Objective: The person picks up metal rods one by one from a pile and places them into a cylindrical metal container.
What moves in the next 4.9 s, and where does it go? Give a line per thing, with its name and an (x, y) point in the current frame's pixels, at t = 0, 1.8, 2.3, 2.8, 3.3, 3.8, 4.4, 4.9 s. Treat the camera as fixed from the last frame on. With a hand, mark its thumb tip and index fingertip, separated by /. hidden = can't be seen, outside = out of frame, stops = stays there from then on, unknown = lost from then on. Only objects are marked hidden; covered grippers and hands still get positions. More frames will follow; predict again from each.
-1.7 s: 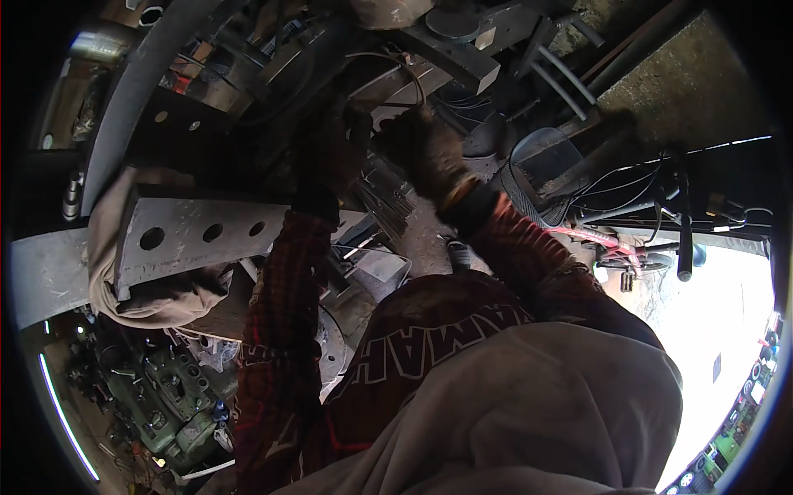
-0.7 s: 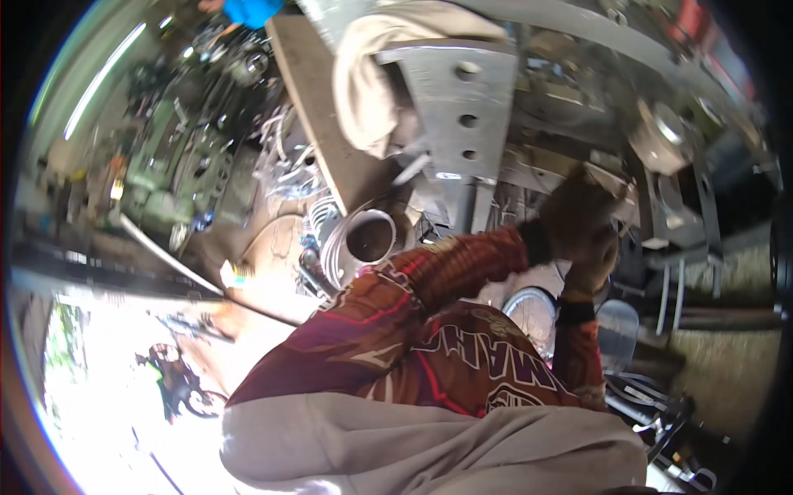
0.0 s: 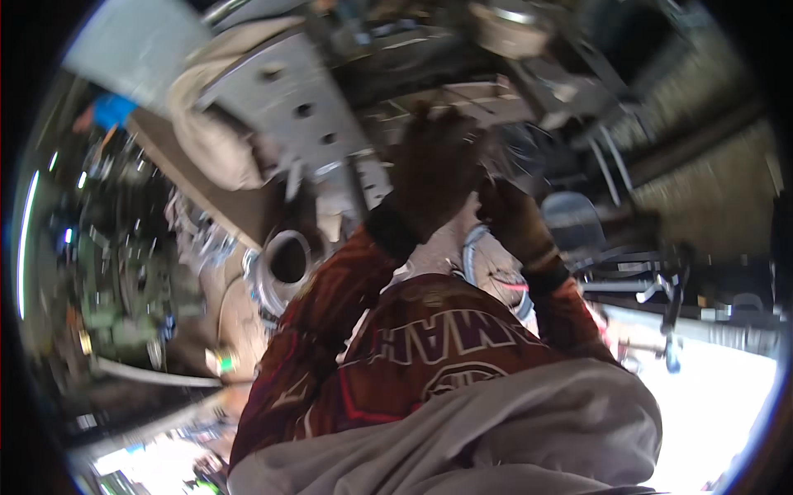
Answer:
thin metal rod: (483, 155) (464, 129) (482, 119) (492, 122) (484, 122) (486, 120) (494, 118) (491, 114)
left hand: (483, 178)/(482, 148) (417, 159)/(419, 164) (464, 156)/(462, 141) (485, 149)/(478, 145) (467, 138)/(465, 128) (483, 138)/(471, 130) (487, 140)/(483, 123) (493, 130)/(480, 129)
right hand: (482, 200)/(480, 191) (444, 115)/(446, 114) (508, 98)/(482, 100) (506, 105)/(476, 106) (467, 124)/(464, 121) (460, 133)/(462, 119) (468, 137)/(473, 124) (477, 138)/(484, 108)

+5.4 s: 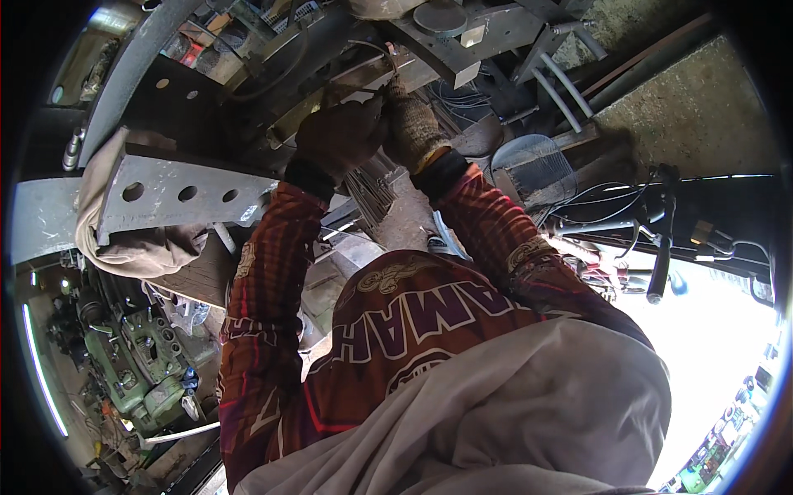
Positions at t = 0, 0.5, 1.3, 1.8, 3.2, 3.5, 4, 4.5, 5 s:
thin metal rod: (389, 89) (390, 106) (416, 125) (409, 187) (410, 154) (375, 172) (220, 298) (235, 274) hidden
left hand: (385, 121)/(376, 108) (362, 147)/(355, 141) (402, 160)/(396, 154) (365, 128)/(358, 88) (377, 166)/(376, 163) (339, 227)/(339, 224) (236, 338)/(230, 328) (246, 326)/(227, 320) (287, 222)/(259, 187)
right hand: (383, 127)/(382, 97) (384, 113)/(384, 114) (416, 94)/(411, 97) (395, 142)/(396, 143) (401, 128)/(398, 127) (346, 202)/(334, 172) (322, 247)/(326, 240) (357, 246)/(355, 241) (421, 209)/(420, 217)

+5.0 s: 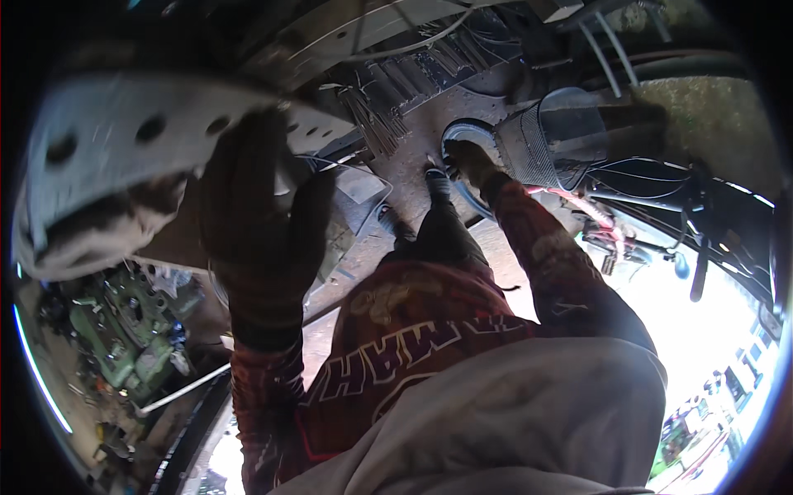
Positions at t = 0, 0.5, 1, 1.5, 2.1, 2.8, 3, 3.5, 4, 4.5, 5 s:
thin metal rod: hidden hidden hidden (442, 125) (558, 136) (510, 29) (510, 26) (513, 24) (480, 50) (482, 31) (471, 43)
left hand: (316, 161)/(274, 107) (435, 29)/outside (450, 22)/outside (437, 39)/outside (448, 17)/outside outside outside outside outside outside outside
right hand: (445, 145)/(442, 154) (439, 94)/(440, 103) (433, 97)/(438, 105) (446, 165)/(438, 170) (527, 223)/(503, 201) (536, 125)/(524, 76) (546, 116)/(540, 71) (541, 100)/(530, 73) (462, 87)/(449, 74) (474, 68)/(458, 60) (406, 101)/(403, 66)

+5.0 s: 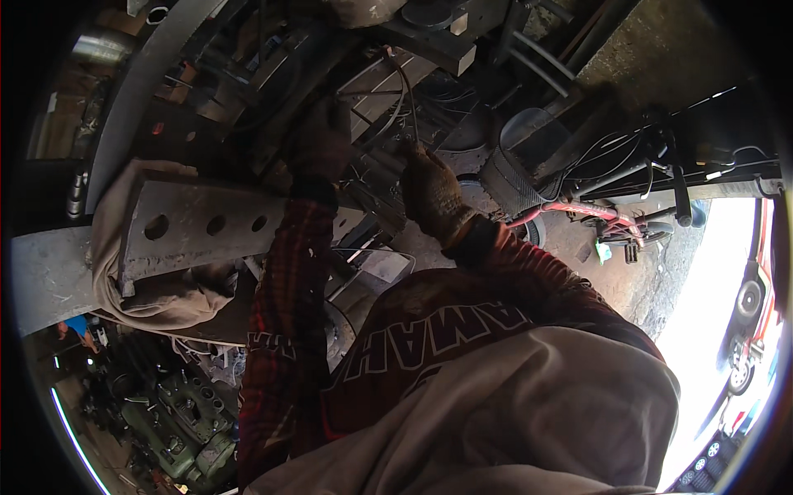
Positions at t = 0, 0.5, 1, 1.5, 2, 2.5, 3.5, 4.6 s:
thin metal rod: (414, 121) (422, 107) (412, 97) (409, 98) (407, 86) (406, 85) (439, 110) (433, 110)
left hand: (345, 104)/(330, 102) (358, 104)/(338, 100) (349, 100)/(333, 100) (357, 109)/(335, 98) (351, 102)/(334, 92) (350, 104)/(335, 101) (456, 160)/(430, 119) (432, 170)/(435, 139)
right hand: (385, 179)/(376, 155) (417, 129)/(409, 126) (390, 149)/(388, 132) (395, 103)/(379, 106) (382, 129)/(384, 109) (396, 94)/(384, 100) (438, 127)/(433, 128) (426, 65)/(387, 88)

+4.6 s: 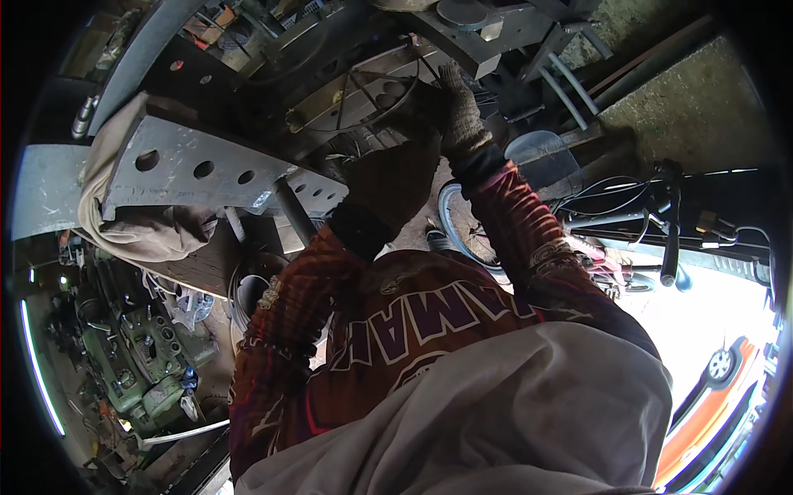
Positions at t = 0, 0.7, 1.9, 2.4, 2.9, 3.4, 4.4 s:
thin metal rod: (436, 105) (404, 99) (409, 92) (413, 84) (404, 103) (421, 110) (442, 124)
left hand: (421, 163)/(431, 134) (391, 137)/(398, 118) (397, 110)/(398, 91) (409, 111)/(403, 87) (401, 138)/(401, 120) (390, 148)/(392, 134) (414, 165)/(405, 153)
right hand: (441, 59)/(398, 74) (425, 55)/(395, 67) (397, 105)/(396, 89) (403, 103)/(398, 87) (410, 101)/(406, 93) (418, 98)/(410, 98) (442, 104)/(432, 111)

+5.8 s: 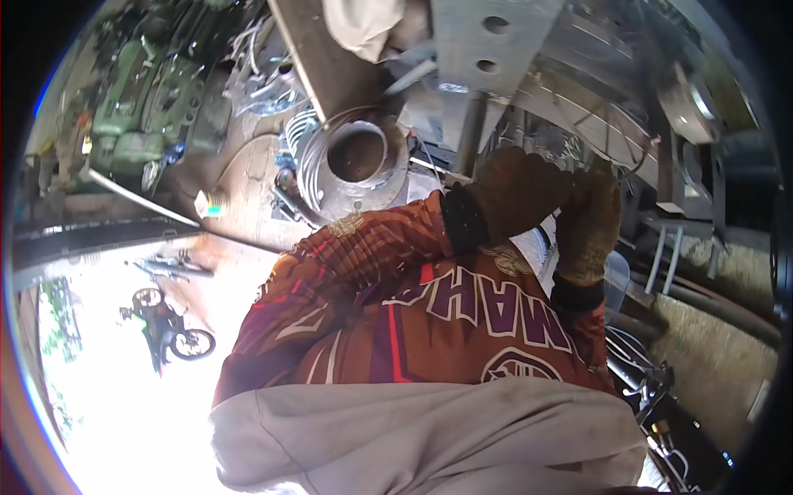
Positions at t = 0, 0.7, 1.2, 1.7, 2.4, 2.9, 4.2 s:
thin metal rod: (582, 173) (319, 131) (363, 113) hidden hidden hidden hidden
left hand: (553, 193)/(553, 185) (292, 167)/(297, 155) (316, 151)/(308, 131) (598, 110)/(613, 108) (597, 111)/(603, 103) (598, 106)/(608, 102) (605, 129)/(608, 111)
right hand: (568, 179)/(579, 167) (475, 180)/(467, 183) (497, 208)/(489, 201) (509, 208)/(495, 213) (518, 185)/(509, 188) (521, 195)/(507, 198) (509, 218)/(502, 212)

